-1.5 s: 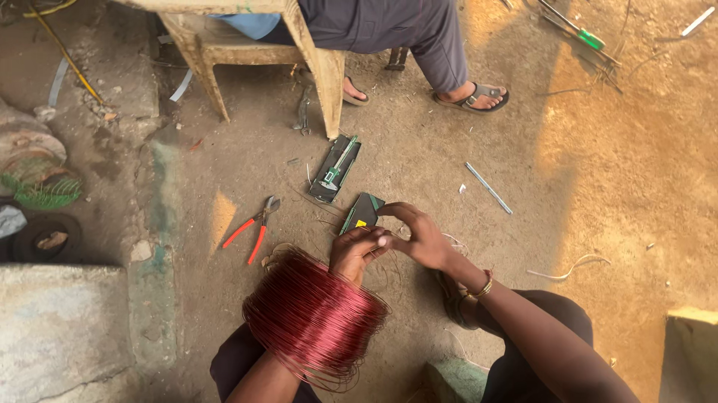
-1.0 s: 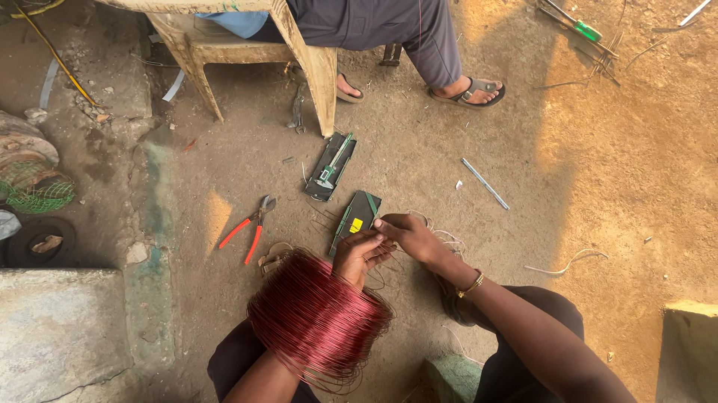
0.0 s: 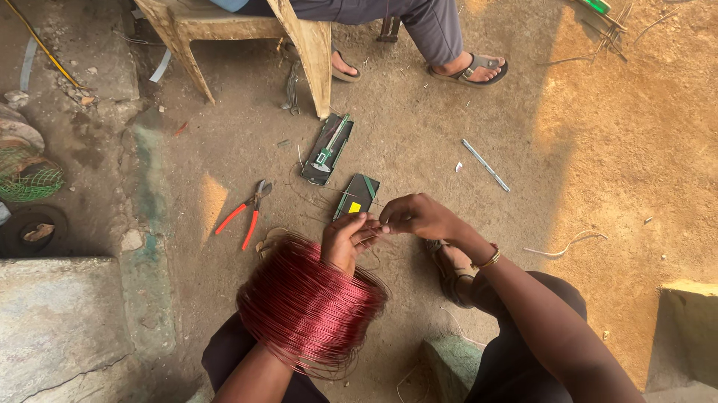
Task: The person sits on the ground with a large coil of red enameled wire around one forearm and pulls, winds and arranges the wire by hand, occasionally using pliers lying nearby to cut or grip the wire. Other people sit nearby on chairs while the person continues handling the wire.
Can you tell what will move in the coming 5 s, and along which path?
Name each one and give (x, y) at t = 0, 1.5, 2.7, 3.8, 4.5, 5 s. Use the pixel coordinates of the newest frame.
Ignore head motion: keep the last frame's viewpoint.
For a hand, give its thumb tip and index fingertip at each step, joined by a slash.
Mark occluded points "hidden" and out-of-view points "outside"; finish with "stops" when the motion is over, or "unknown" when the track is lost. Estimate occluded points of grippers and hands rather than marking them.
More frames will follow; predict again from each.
right hand: (383, 229)/(380, 225) (523, 125)/(522, 127) (431, 169)/(427, 167) (523, 138)/(511, 137) (471, 144)/(464, 142) (384, 248)/(377, 249)

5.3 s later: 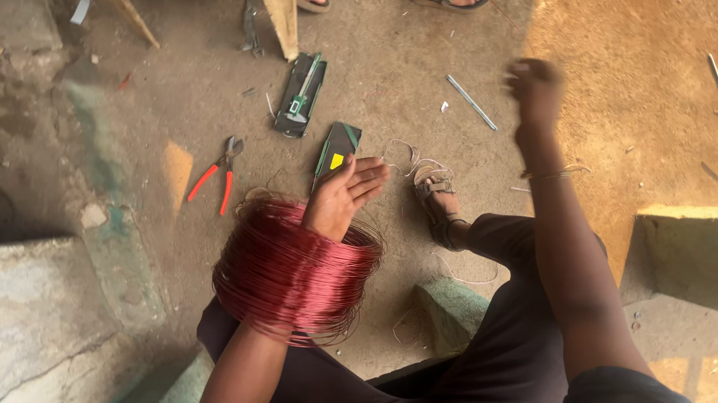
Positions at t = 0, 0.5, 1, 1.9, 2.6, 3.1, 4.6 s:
coil of red enameled wire: (296, 270) (291, 266) (295, 269) (305, 272) (311, 275) (300, 269) (327, 270)
left hand: (348, 159)/(376, 162) (357, 159)/(388, 171) (390, 187)/(417, 213) (392, 192)/(414, 223) (392, 192)/(411, 231) (372, 167)/(385, 189) (402, 200)/(415, 144)
right hand: (513, 69)/(497, 70) (385, 160)/(369, 151) (402, 159)/(401, 171) (408, 125)/(407, 121) (408, 122)/(408, 119) (403, 128)/(402, 127) (367, 179)/(367, 159)

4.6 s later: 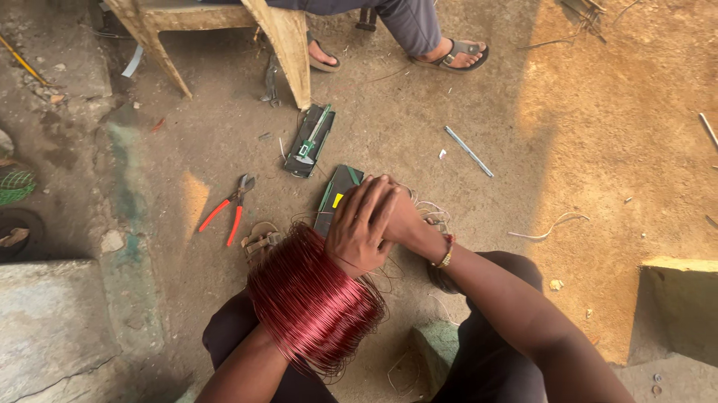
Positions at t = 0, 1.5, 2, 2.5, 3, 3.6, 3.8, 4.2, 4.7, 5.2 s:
left hand: (388, 236)/(395, 186) (403, 226)/(386, 178) (399, 231)/(376, 178) (394, 235)/(372, 185) (390, 234)/(372, 187) (395, 238)/(374, 187) (398, 242)/(376, 186) (398, 240)/(375, 186) (402, 247)/(376, 186) (389, 228)/(367, 179)
right hand: (359, 217)/(360, 198) (383, 151)/(388, 153) (446, 122)/(447, 121) (426, 129)/(427, 127) (436, 118)/(440, 119) (437, 119)/(437, 121) (419, 128)/(420, 133) (374, 157)/(349, 179) (382, 153)/(374, 162) (381, 163)/(375, 168)

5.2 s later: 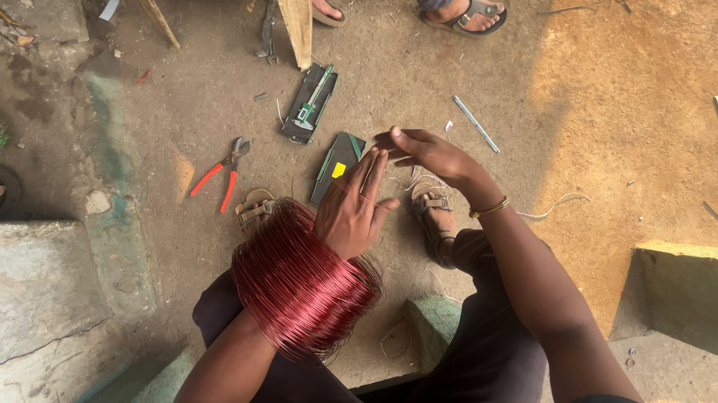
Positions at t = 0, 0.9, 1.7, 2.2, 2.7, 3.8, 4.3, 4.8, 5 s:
left hand: (399, 203)/(378, 149) (407, 217)/(374, 148) (410, 225)/(387, 153) (407, 220)/(392, 155) (410, 227)/(396, 159) (408, 222)/(384, 150) (406, 225)/(389, 154) (410, 230)/(402, 162) (411, 231)/(402, 162)
right hand: (393, 132)/(384, 137) (414, 107)/(373, 131) (488, 73)/(452, 105) (452, 85)/(404, 106) (478, 74)/(451, 97) (482, 70)/(440, 94) (436, 93)/(407, 135) (453, 81)/(416, 108) (446, 85)/(400, 110)

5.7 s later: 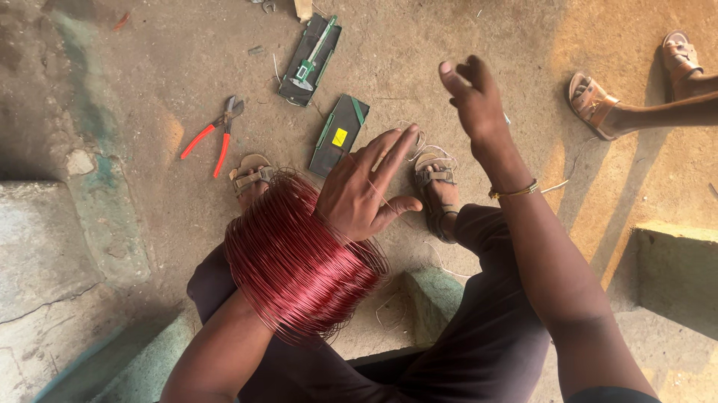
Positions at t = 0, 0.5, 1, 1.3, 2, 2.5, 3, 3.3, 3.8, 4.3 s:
coil of red enameled wire: (304, 257) (300, 251) (300, 256) (291, 256) (291, 258) (289, 257) (288, 256) (291, 256) (291, 254) (296, 254)
left hand: (422, 205)/(409, 128) (408, 189)/(387, 117) (414, 199)/(395, 115) (412, 197)/(389, 112) (416, 221)/(403, 126) (417, 237)/(416, 137) (423, 230)/(416, 136) (422, 229)/(420, 137) (422, 208)/(411, 132) (422, 210)/(408, 140)
right hand: (447, 61)/(456, 58) (497, 99)/(443, 92) (457, 75)/(411, 107) (500, 71)/(426, 146) (467, 60)/(423, 117) (452, 79)/(398, 117) (439, 116)/(423, 114) (438, 74)/(427, 76) (450, 84)/(439, 101) (437, 82)/(415, 87)

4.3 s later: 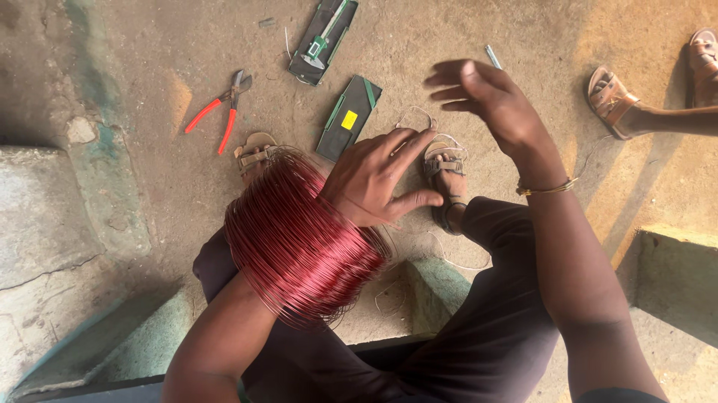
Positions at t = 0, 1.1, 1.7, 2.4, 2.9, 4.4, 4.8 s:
left hand: (440, 201)/(430, 127) (433, 180)/(422, 121) (433, 187)/(423, 101) (429, 175)/(417, 101) (426, 171)/(415, 99) (435, 180)/(420, 128) (436, 180)/(420, 105)
right hand: (465, 67)/(438, 71) (517, 48)/(432, 84) (502, 42)/(486, 43) (478, 76)/(420, 99) (491, 92)/(443, 93) (501, 45)/(458, 57) (512, 66)/(419, 77)

